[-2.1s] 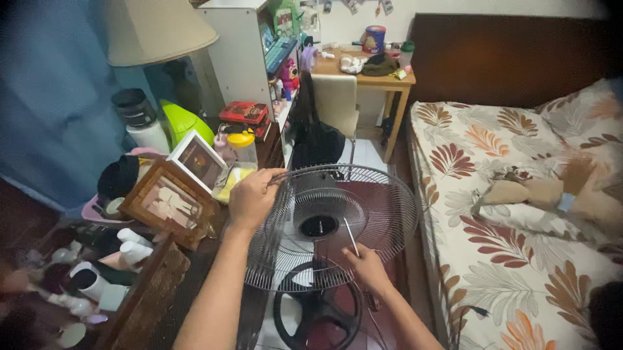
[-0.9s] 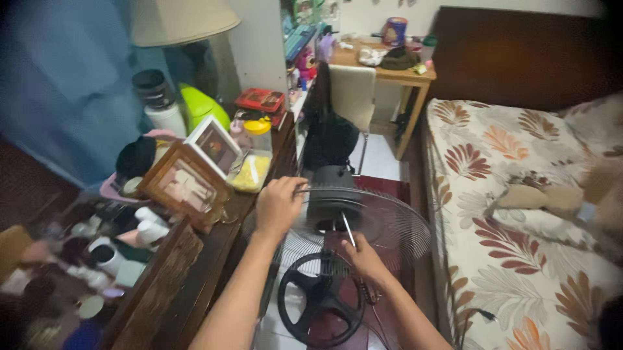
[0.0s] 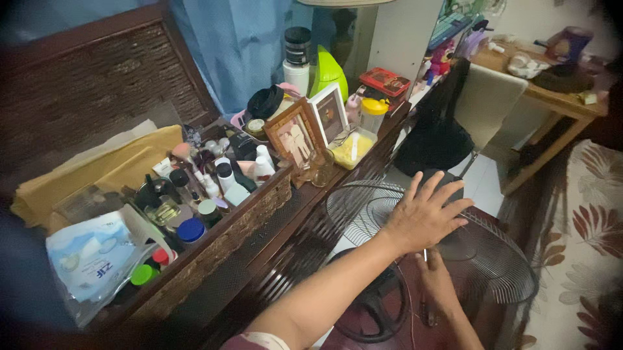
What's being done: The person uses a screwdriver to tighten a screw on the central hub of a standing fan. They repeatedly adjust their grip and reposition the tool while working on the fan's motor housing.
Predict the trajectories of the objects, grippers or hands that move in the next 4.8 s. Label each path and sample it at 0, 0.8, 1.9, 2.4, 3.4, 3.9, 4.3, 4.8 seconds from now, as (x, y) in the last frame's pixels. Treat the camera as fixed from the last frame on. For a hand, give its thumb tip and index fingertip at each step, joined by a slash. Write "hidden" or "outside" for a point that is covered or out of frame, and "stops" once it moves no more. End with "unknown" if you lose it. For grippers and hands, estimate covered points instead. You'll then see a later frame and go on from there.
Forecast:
screwdriver with stars-and-stripes handle: (427, 282) (417, 256) (408, 250) (402, 245) (389, 243) stops
left hand: (462, 224)/(470, 200) (398, 229)/(402, 206) (372, 235)/(373, 227) (337, 228)/(335, 218) (301, 227)/(299, 219) (278, 226)/(276, 225) (279, 221)/(277, 221) (280, 217)/(278, 216)
right hand: (418, 255)/(427, 243) (412, 241)/(445, 224) (402, 237)/(442, 226) (402, 228)/(447, 220) (391, 225)/(417, 205) stops

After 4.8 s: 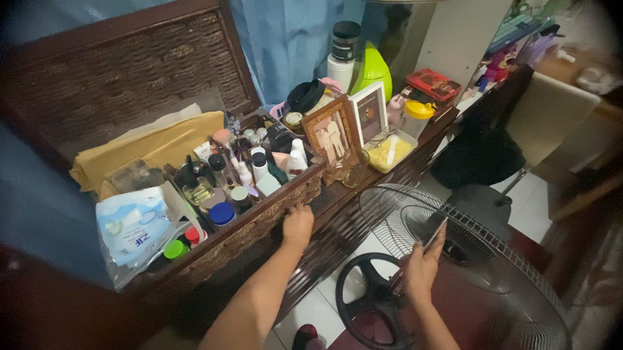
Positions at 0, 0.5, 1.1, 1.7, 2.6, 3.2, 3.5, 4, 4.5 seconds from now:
screwdriver with stars-and-stripes handle: (417, 258) (423, 259) (430, 271) stops
left hand: (304, 213)/(302, 213) (400, 219)/(404, 212) (413, 218)/(422, 212) stops
right hand: (419, 241)/(446, 221) (420, 250)/(440, 226) (422, 264)/(431, 235) stops

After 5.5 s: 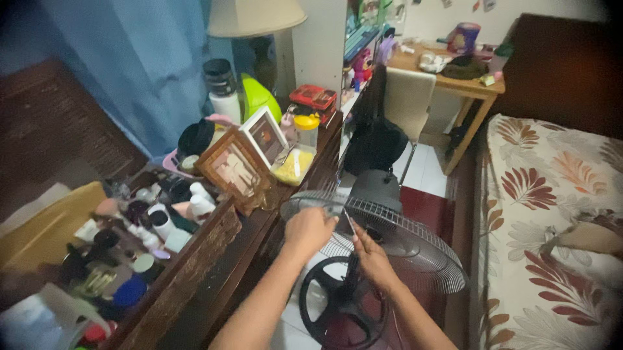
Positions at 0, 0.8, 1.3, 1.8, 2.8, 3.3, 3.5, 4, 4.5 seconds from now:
round wire fan guard: (376, 238) (367, 235) (376, 223) (378, 221) (373, 219) (373, 219) (373, 220) stops
screwdriver with stars-and-stripes handle: (361, 247) (368, 258) (377, 266) (377, 259) (373, 255) (373, 255) (373, 256) (371, 261) (368, 267)
left hand: (336, 216)/(325, 217) (354, 189)/(366, 184) (358, 166)/(369, 163) (364, 153)/(368, 151) (358, 155)/(365, 152) (358, 155)/(365, 152) (360, 157)/(367, 153) (367, 170)/(376, 165) (361, 190)/(371, 181)
right hand: (354, 236)/(352, 220) (362, 249)/(359, 233) (372, 254)/(365, 246) (374, 240)/(365, 240) (371, 238)/(361, 237) (371, 237)/(361, 237) (371, 237)/(363, 237) (374, 235)/(360, 237) (373, 241)/(360, 247)

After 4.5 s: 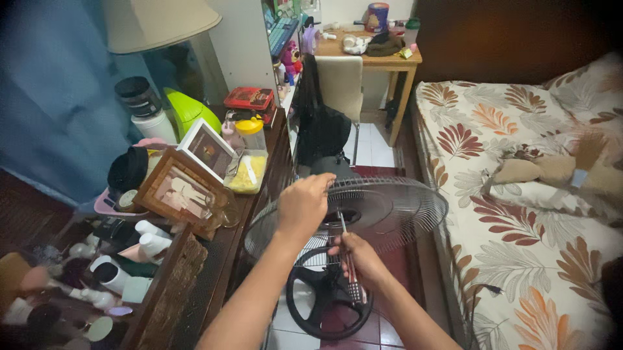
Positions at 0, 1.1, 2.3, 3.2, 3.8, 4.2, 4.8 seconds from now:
round wire fan guard: (347, 216) (346, 239) (346, 213) (347, 209) stops
screwdriver with stars-and-stripes handle: (349, 260) (343, 283) (347, 254) (351, 249) (355, 247) stops
left hand: (324, 189)/(332, 177) (314, 236)/(322, 222) (323, 174)/(328, 165) (325, 166)/(330, 158) (318, 162)/(324, 154) stops
right hand: (347, 233)/(337, 243) (342, 259)/(334, 266) (346, 226)/(336, 235) (346, 222)/(338, 236) (346, 223)/(349, 231) (348, 220)/(346, 231) (345, 217)/(346, 224)

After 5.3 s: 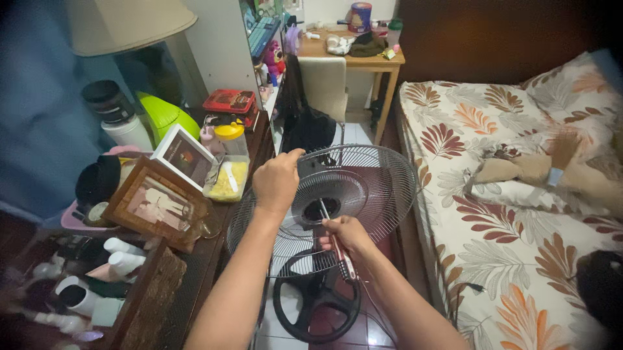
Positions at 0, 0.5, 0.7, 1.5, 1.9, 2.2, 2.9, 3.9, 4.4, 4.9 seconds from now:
screwdriver with stars-and-stripes handle: (335, 243) (335, 242) (334, 243) (335, 241) (333, 242) (335, 241) (336, 235) (334, 247) (334, 256) (337, 265)
left hand: (294, 162)/(302, 151) (295, 160)/(301, 151) (294, 160)/(301, 150) (292, 160)/(299, 151) (292, 159)/(299, 150) (292, 161)/(299, 151) (293, 159)/(300, 149) (294, 162)/(300, 152) (297, 168)/(299, 161) (298, 186)/(296, 171)
right hand: (326, 219)/(330, 227) (323, 213)/(324, 228) (325, 216)/(326, 224) (327, 212)/(319, 220) (326, 213)/(320, 222) (327, 212)/(320, 219) (326, 206)/(319, 213) (325, 216)/(316, 226) (322, 225)/(316, 236) (323, 234)/(315, 247)

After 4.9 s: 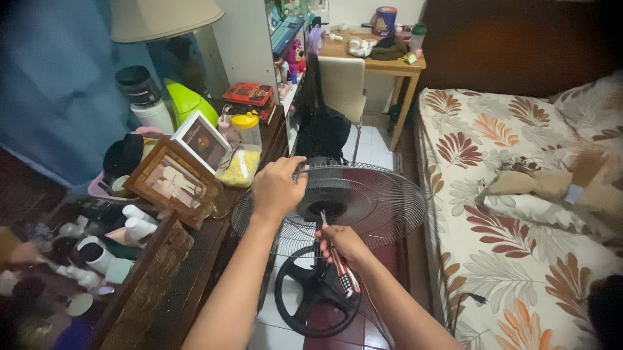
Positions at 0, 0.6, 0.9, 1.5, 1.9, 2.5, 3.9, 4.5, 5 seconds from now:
screwdriver with stars-and-stripes handle: (336, 257) (338, 261) (334, 263) (292, 286) (245, 314) (231, 321) (285, 299) (330, 297) (336, 290)
left hand: (304, 174)/(303, 159) (304, 190)/(297, 162) (300, 221)/(297, 198) (260, 265)/(257, 248) (196, 301)/(193, 296) (181, 300)/(181, 299) (248, 265)/(254, 266) (296, 258)/(304, 260) (318, 238)/(322, 240)
right hand: (325, 225)/(317, 237) (324, 230)/(318, 242) (320, 232)/(314, 244) (272, 254)/(267, 268) (219, 295)/(220, 307) (207, 307)/(212, 313) (273, 289)/(275, 290) (316, 281)/(317, 286) (337, 286)/(329, 274)

